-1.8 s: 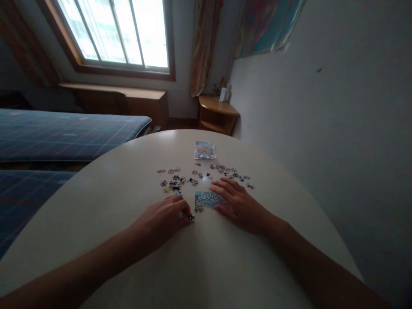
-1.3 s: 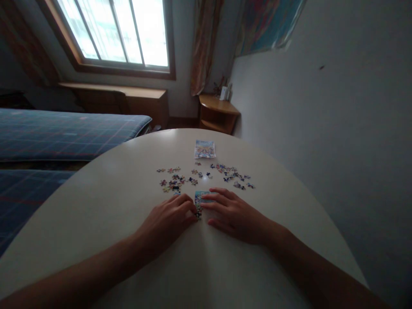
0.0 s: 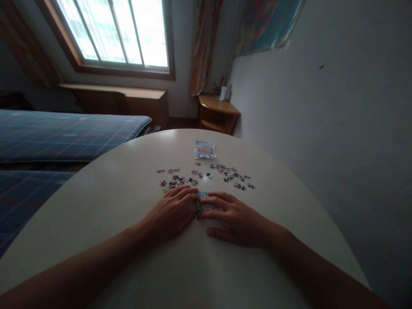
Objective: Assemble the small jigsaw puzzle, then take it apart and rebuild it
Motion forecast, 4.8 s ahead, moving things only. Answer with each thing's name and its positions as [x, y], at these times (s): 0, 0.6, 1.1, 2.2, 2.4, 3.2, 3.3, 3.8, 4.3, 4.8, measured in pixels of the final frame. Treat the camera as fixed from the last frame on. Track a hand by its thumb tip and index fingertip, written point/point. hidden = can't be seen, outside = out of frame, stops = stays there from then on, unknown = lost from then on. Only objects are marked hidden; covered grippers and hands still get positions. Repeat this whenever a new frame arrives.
left hand: [190, 210]/[200, 201] [192, 208]/[199, 198] [182, 194]/[181, 180] [181, 193]/[183, 194] [182, 193]/[183, 193] [183, 193]/[184, 194] [183, 193]/[186, 192] [182, 192]/[186, 192] [195, 211]/[204, 200] [195, 211]/[204, 200]
right hand: [210, 234]/[199, 218] [210, 235]/[199, 219] [210, 234]/[199, 218] [213, 224]/[204, 210] [213, 224]/[204, 210] [213, 224]/[204, 210] [213, 220]/[204, 206] [227, 187]/[230, 175] [222, 186]/[219, 173] [224, 186]/[220, 175]

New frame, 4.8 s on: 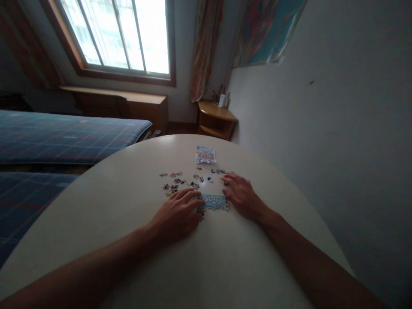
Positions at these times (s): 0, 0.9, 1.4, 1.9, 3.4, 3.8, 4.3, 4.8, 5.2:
small pale multicolored jigsaw piece: hidden hidden hidden [229, 210] [216, 220] [214, 214] [211, 210] stops
right hand: [224, 189]/[221, 180] [235, 192]/[231, 189] [234, 190]/[230, 183] [235, 215]/[231, 219] [220, 225]/[219, 219] [219, 217]/[218, 212] [215, 213]/[215, 209] [213, 215]/[212, 209] [215, 217]/[210, 212]

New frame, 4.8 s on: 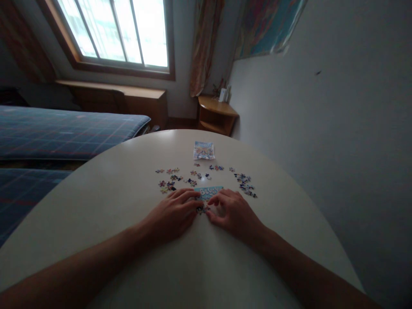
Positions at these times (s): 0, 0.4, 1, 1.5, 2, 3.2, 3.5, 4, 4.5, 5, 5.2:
small pale multicolored jigsaw piece: [206, 207] [205, 207] [205, 208] hidden hidden [208, 202] [207, 206] [208, 213] [209, 214] stops
right hand: [209, 213]/[209, 207] [212, 215]/[206, 210] [213, 216]/[206, 213] [214, 217]/[207, 213] [214, 216]/[206, 212] [210, 202]/[209, 203] [210, 209]/[206, 200] [215, 215]/[211, 212] [216, 219]/[216, 217] [217, 219]/[211, 216] [216, 219]/[212, 217]

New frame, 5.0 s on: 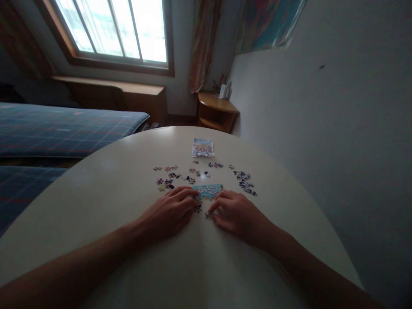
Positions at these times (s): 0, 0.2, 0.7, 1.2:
left hand: [191, 208]/[199, 207] [191, 209]/[201, 208] [194, 217]/[206, 217] [193, 217]/[208, 214]

